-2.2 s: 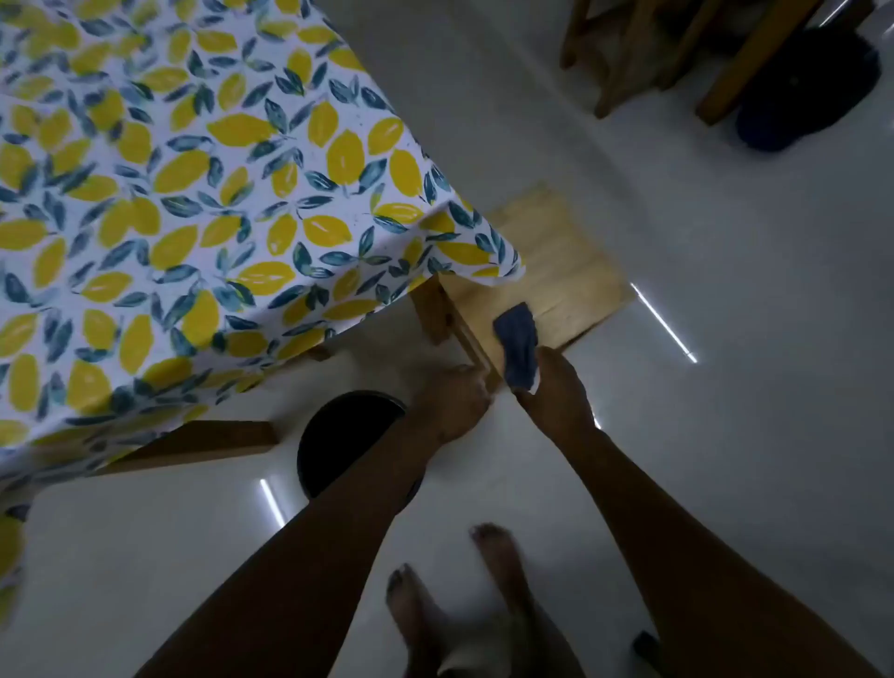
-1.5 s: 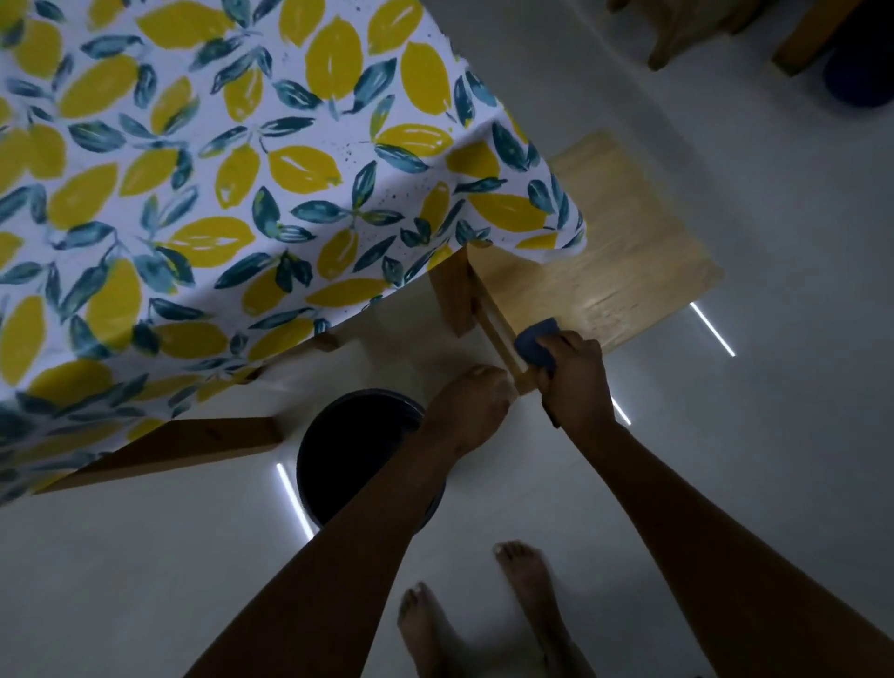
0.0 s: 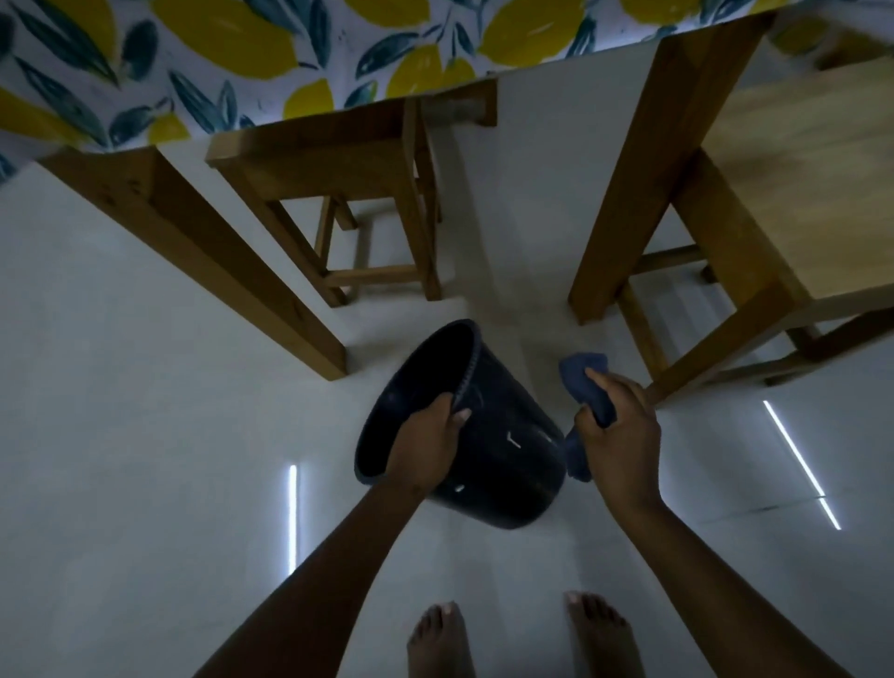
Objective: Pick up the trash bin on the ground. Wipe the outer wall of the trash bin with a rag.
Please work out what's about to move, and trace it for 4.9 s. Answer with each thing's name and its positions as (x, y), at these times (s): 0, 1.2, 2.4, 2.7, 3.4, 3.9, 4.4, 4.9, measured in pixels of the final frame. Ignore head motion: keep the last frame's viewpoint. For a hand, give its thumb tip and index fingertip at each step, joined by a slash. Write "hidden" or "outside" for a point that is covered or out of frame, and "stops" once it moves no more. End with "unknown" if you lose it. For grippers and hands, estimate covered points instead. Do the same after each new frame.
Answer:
blue rag: (590, 398) (499, 421) (504, 420) (496, 428) (530, 450) (514, 437) (521, 435) (495, 433)
black plastic trash bin: (472, 426) (489, 454) (494, 455) (496, 451) (500, 455) (498, 455) (495, 452) (477, 476)
left hand: (465, 403)/(460, 407) (457, 400)/(445, 410) (470, 402)/(462, 410) (460, 400)/(454, 411) (469, 405)/(462, 411) (458, 399)/(452, 412) (455, 407)/(461, 398) (440, 394)/(444, 399)
right hand: (589, 408)/(596, 372) (511, 460)/(490, 426) (509, 421)/(505, 392) (492, 470)/(484, 430) (533, 430)/(531, 407) (515, 455)/(518, 423) (518, 402)/(514, 377) (492, 465)/(484, 434)

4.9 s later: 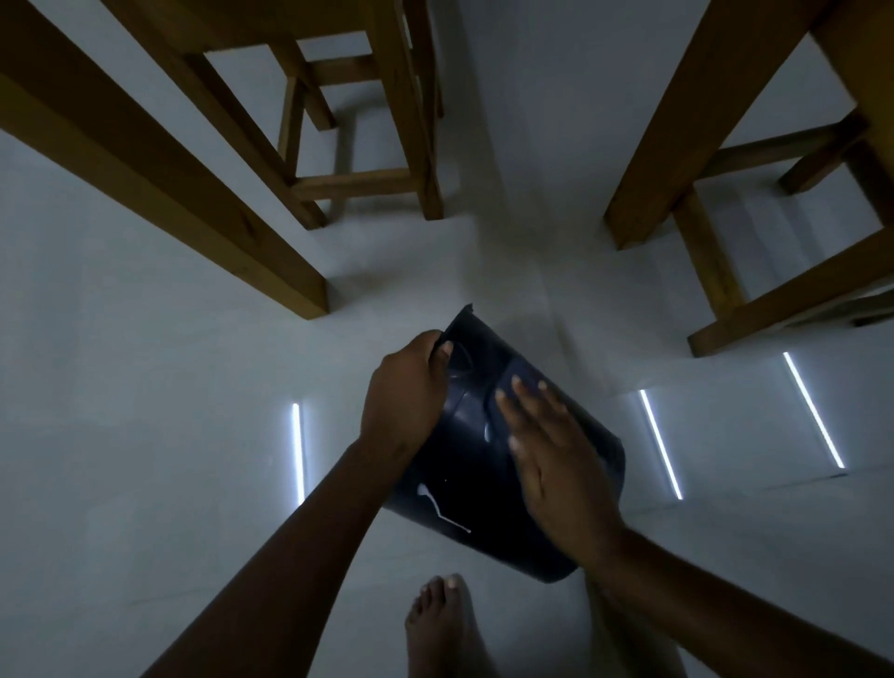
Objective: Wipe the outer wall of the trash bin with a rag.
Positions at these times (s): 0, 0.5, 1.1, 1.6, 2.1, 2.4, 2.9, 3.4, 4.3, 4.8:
blue rag: (517, 391) (502, 386) (542, 408) (560, 395) (538, 372) (543, 397) (552, 405) (552, 396) (523, 390) (515, 397)
black plastic trash bin: (492, 447) (490, 451) (505, 440) (509, 424) (510, 417) (513, 417) (512, 420) (513, 419) (497, 424) (491, 432)
left hand: (441, 337)/(447, 344) (448, 329)/(451, 339) (459, 345)/(467, 340) (451, 354)/(456, 368) (453, 341)/(458, 362) (456, 340)/(460, 359) (454, 345)/(457, 368) (452, 348)/(454, 368) (437, 334)/(445, 361) (448, 344)/(458, 339)
right hand: (512, 434)/(501, 391) (502, 437)/(486, 392) (545, 373)/(532, 338) (560, 356)/(546, 326) (537, 414)/(522, 371) (543, 371)/(536, 335) (553, 369)/(549, 337) (551, 355)/(542, 327) (522, 371)/(504, 335) (509, 372)/(493, 336)

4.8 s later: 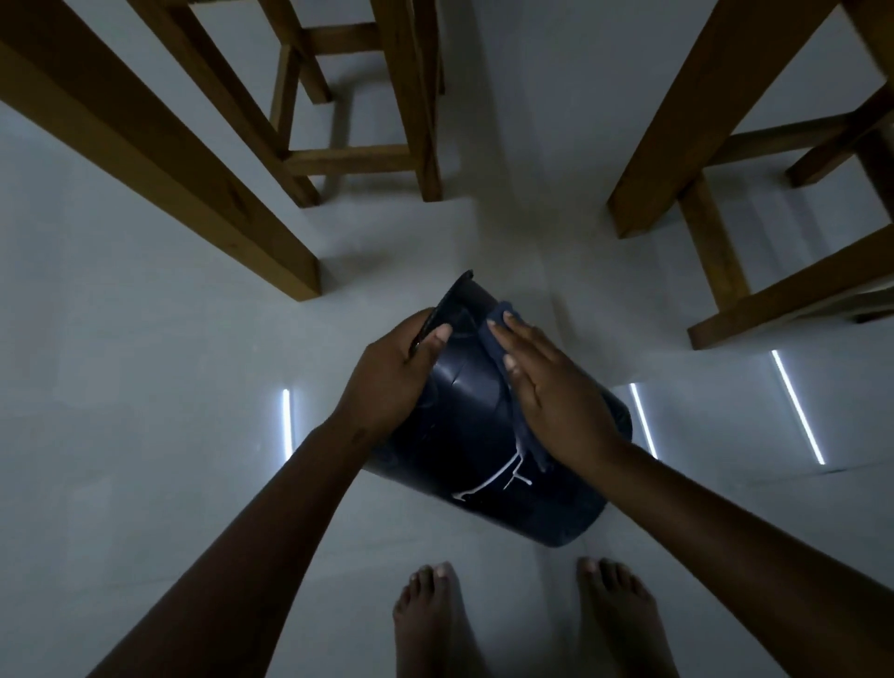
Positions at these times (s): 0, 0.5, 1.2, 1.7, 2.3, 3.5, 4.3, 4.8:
blue rag: (514, 384) (510, 366) (559, 401) (529, 372) (498, 358) (556, 391) (532, 379) (519, 366)
black plastic trash bin: (489, 419) (493, 405) (516, 404) (506, 400) (501, 403) (520, 412) (516, 403) (520, 396)
left hand: (446, 326)/(456, 322) (453, 325)/(450, 308) (457, 326)/(447, 341) (460, 318)/(448, 341) (468, 306)/(453, 332) (480, 310)/(464, 333) (481, 310)/(462, 318) (479, 309)/(462, 326)
right hand: (508, 358)/(493, 320) (513, 368)/(499, 327) (559, 363)/(552, 323) (534, 405)/(528, 357) (509, 392)/(493, 344) (553, 355)/(549, 313) (535, 374)/(527, 330) (530, 383)/(514, 337)

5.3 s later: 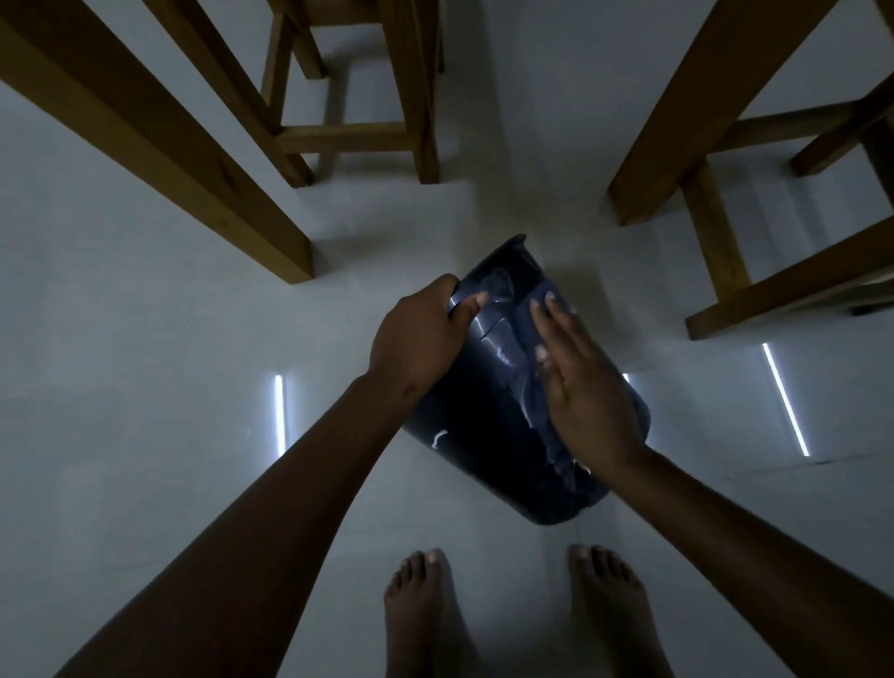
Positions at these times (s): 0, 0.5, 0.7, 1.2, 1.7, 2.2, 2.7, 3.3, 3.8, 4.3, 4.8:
blue rag: (535, 377) (544, 399) (510, 375) (514, 365) (510, 369) (516, 367) (518, 367) (532, 368) (537, 372) (546, 370) (554, 378)
left hand: (481, 286)/(457, 306) (480, 287)/(460, 306) (478, 289)/(456, 309) (485, 286)/(466, 302) (465, 288)/(453, 326) (468, 284)/(458, 324) (469, 281)/(456, 320) (478, 280)/(462, 318) (481, 286)/(464, 317) (488, 281)/(470, 321) (490, 279)/(473, 319)
right hand: (542, 351)/(539, 304) (549, 376)/(548, 325) (517, 428)/(491, 377) (518, 394)/(501, 341) (516, 418)/(489, 368) (515, 421)/(495, 367) (513, 428)/(498, 371) (534, 359)/(533, 313) (541, 348)/(541, 304) (545, 338)/(543, 295) (560, 340)/(563, 297)

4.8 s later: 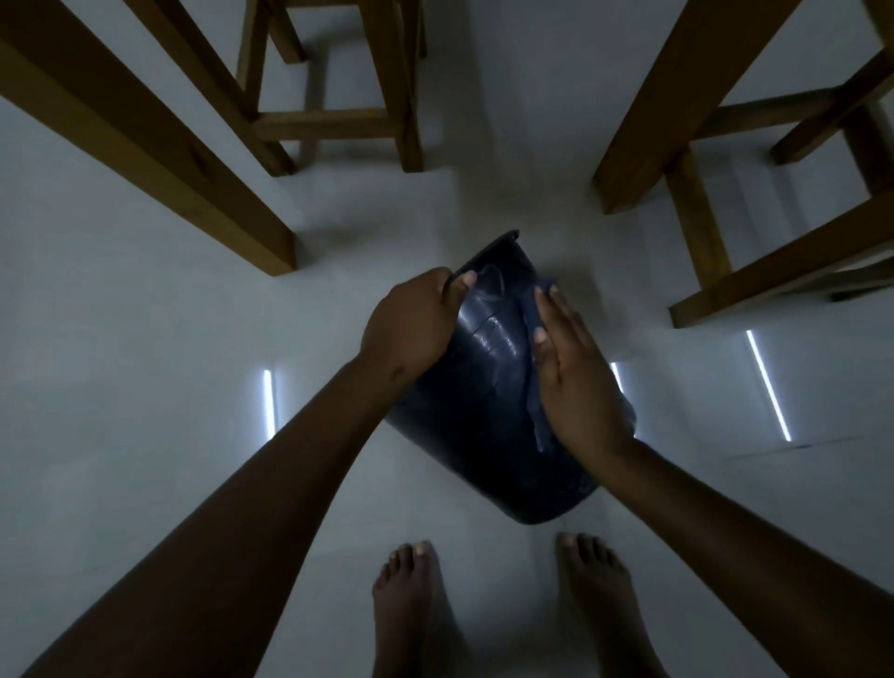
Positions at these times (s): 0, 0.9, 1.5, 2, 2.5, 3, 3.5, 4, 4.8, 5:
blue rag: (535, 366) (530, 351) (524, 359) (521, 367) (529, 354) (536, 347) (503, 357) (496, 353) (542, 341) (559, 341)
black plastic trash bin: (506, 384) (517, 365) (497, 389) (497, 384) (504, 369) (513, 357) (488, 391) (507, 371) stops
left hand: (469, 267)/(453, 308) (470, 270)/(477, 290) (461, 274)/(457, 290) (454, 278)/(459, 285) (450, 292)/(456, 303) (456, 289)/(456, 310) (461, 285)/(454, 315) (461, 274)/(461, 294) stops
right hand: (540, 328)/(544, 285) (537, 323)/(536, 276) (528, 316)/(524, 274) (521, 353)/(509, 305) (530, 337)/(523, 290) (540, 320)/(536, 273) (505, 362)/(495, 317) (509, 387)/(486, 338) (548, 304)/(542, 266) (563, 298)/(547, 268)

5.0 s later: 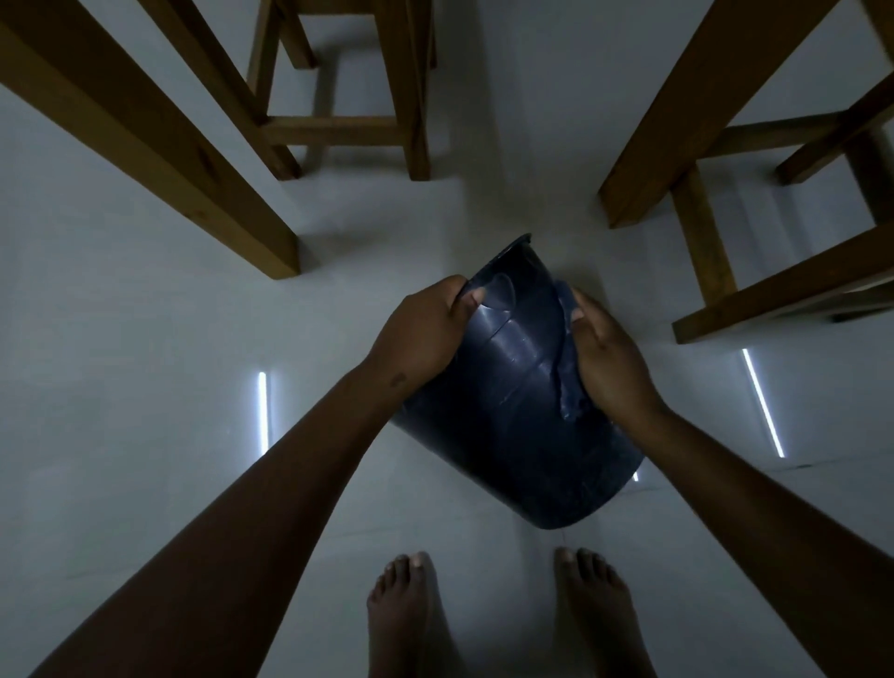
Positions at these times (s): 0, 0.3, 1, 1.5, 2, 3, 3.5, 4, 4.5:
blue rag: (567, 355) (507, 358) (564, 384) (574, 364) (575, 348) (546, 364) (539, 352) (508, 367) (551, 346)
black plastic trash bin: (517, 389) (519, 386) (515, 392) (529, 378) (537, 367) (503, 385) (517, 367) (520, 401) (535, 379)
left hand: (478, 280)/(475, 306) (473, 283)/(467, 309) (481, 279)/(476, 304) (467, 299)/(459, 338) (465, 303)/(462, 336) (454, 283)/(474, 304) (444, 295)/(458, 314) (488, 280)/(477, 332) (464, 285)/(469, 326)
right hand: (573, 311)/(557, 281) (501, 416)/(480, 360) (569, 350)/(565, 307) (573, 325)/(574, 279) (575, 305)/(578, 264) (544, 328)/(541, 285) (538, 333)/(535, 287) (492, 413)/(473, 366) (552, 354)/(547, 306)

